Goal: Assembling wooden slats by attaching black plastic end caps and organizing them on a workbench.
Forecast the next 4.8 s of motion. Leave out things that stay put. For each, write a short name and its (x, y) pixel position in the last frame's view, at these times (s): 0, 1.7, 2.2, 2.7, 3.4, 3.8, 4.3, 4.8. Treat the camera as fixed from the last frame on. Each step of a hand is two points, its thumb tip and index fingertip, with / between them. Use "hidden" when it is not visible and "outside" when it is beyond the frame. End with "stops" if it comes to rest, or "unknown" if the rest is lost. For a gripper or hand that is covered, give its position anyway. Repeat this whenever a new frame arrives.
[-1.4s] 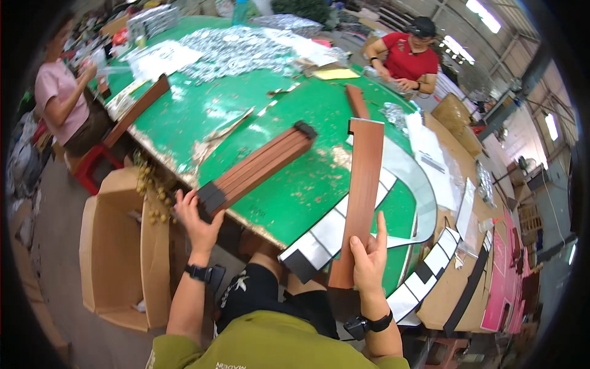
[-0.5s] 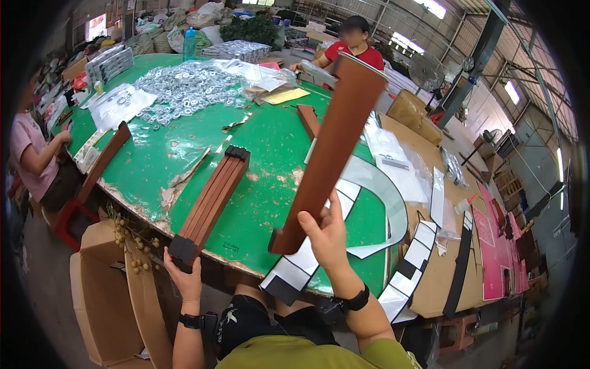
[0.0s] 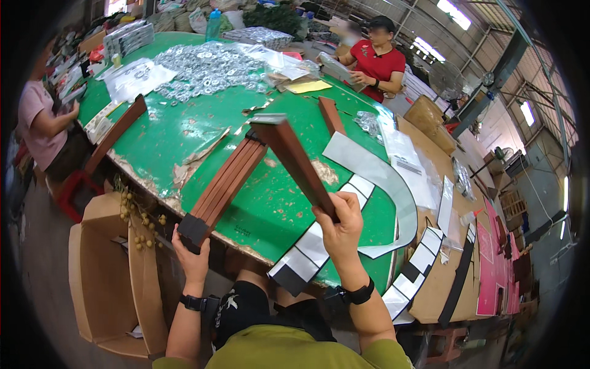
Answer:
brown wooden slat: (300, 168) (289, 208) (294, 211) (341, 188) (261, 209) (254, 211) (254, 212) (251, 225)
bundle of brown wooden slats: (226, 186) (232, 183) (232, 182) (237, 205) (238, 207) (239, 209) (239, 208) (237, 222)
left hand: (206, 242)/(177, 226) (216, 241)/(185, 226) (213, 240)/(186, 224) (230, 271)/(200, 254) (239, 280)/(203, 258) (257, 286)/(207, 254) (240, 276)/(204, 250) (234, 292)/(201, 265)
right hand: (315, 208)/(325, 192) (292, 201)/(299, 175) (295, 206)/(302, 183) (311, 185)/(317, 174) (261, 219)/(261, 194) (272, 215)/(260, 203) (277, 174)/(275, 166) (268, 173)/(272, 160)

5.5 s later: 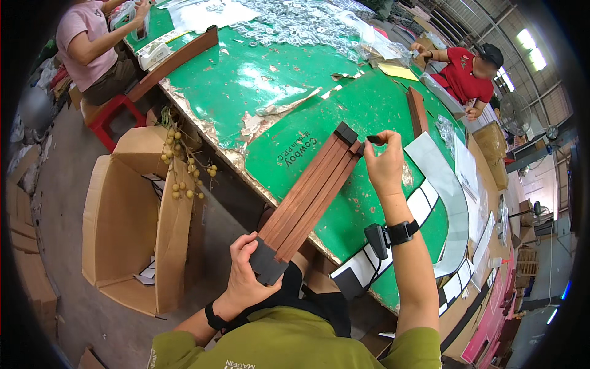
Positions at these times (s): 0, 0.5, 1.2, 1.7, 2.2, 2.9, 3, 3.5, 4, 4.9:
brown wooden slat: (315, 210) (315, 211) (316, 209) (315, 209) (313, 210) (312, 201) (312, 199) (308, 203) (316, 176) (324, 104)
bundle of brown wooden slats: (302, 200) (303, 200) (304, 200) (303, 201) (301, 200) (300, 191) (300, 190) (296, 192) (305, 163) (309, 111)
small black end cap: (374, 140) (360, 147) (359, 145) (358, 146) hidden hidden hidden hidden hidden hidden
right hand: (365, 144)/(379, 136) (355, 153)/(363, 140) (356, 152)/(362, 140) (355, 152)/(361, 140) (348, 160)/(358, 137) (342, 170)/(372, 146) (341, 176)/(370, 150) (330, 170)/(352, 141) (361, 241)/(378, 215) (364, 251)/(377, 230)

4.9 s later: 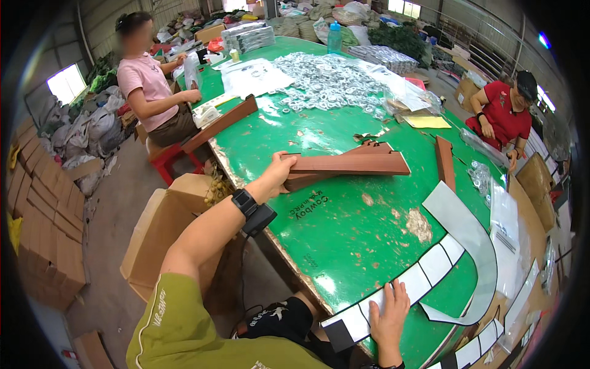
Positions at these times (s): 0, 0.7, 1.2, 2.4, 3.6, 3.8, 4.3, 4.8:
brown wooden slat: (346, 164) (307, 175) (319, 192) (319, 187) (255, 152) (230, 144) (236, 132) (239, 131)
bundle of brown wooden slats: (327, 172) (309, 167) (309, 167) (308, 172) stops
left hand: (295, 158)/(287, 154) (243, 156)/(232, 141) (286, 201)/(286, 164) (296, 206)/(302, 176) (233, 176)/(232, 158) (216, 160)/(213, 147) (218, 142)/(220, 129) (229, 148)/(231, 136)

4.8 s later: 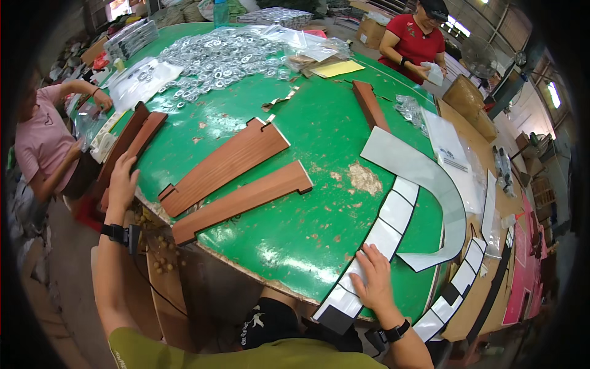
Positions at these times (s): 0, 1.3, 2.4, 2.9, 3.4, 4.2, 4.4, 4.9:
bundle of brown wooden slats: (225, 166) (229, 161) (234, 166) (239, 186) (241, 185) (233, 168) (230, 169) (233, 134)
left hand: (135, 172)/(132, 157) (210, 191)/(194, 165) (217, 193)/(213, 160) (236, 214)/(229, 182) (239, 217)/(229, 182) (225, 174)/(218, 154) (231, 179)/(219, 155) (224, 134)/(218, 132)

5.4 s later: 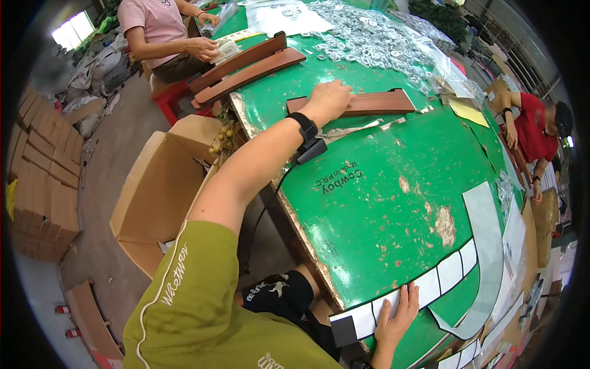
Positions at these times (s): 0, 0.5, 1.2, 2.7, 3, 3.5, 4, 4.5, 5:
brown wooden slat: (238, 62) (245, 59) (240, 43) (334, 223) (346, 229) (348, 231) (348, 230) (342, 228) (335, 221)
left hand: (350, 100)/(345, 96) (232, 69)/(224, 64) (208, 66)/(202, 67) (385, 254)/(392, 242) (393, 249)/(400, 235) (382, 252)/(388, 239) (386, 252)/(391, 243) (387, 253)/(393, 245) (381, 251)/(384, 239)
right hand: (386, 302)/(404, 287) (387, 302)/(405, 286) (385, 303)/(403, 287) (381, 251)/(396, 244) (379, 251)/(393, 244) (381, 252)/(393, 244) (381, 253)/(394, 244) (383, 252)/(400, 241) (384, 253)/(393, 239)

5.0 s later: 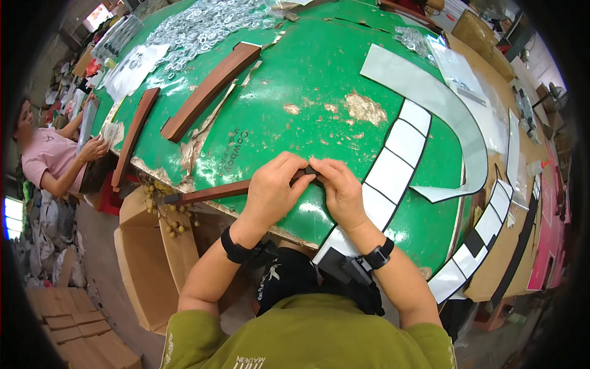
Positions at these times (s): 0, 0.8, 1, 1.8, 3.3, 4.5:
brown wooden slat: (240, 187) (261, 169) (249, 152) (229, 152) (142, 133) (142, 133)
left hand: (312, 177)/(304, 165) (239, 189)/(238, 164) (227, 170)/(219, 162) (214, 173)/(215, 154) (107, 143)/(100, 131) (335, 225)/(346, 202)
right hand: (320, 176)/(311, 159) (345, 153)/(355, 137) (351, 153)/(361, 137) (353, 151)/(360, 135) (368, 161)/(384, 138) (459, 247)/(469, 244)

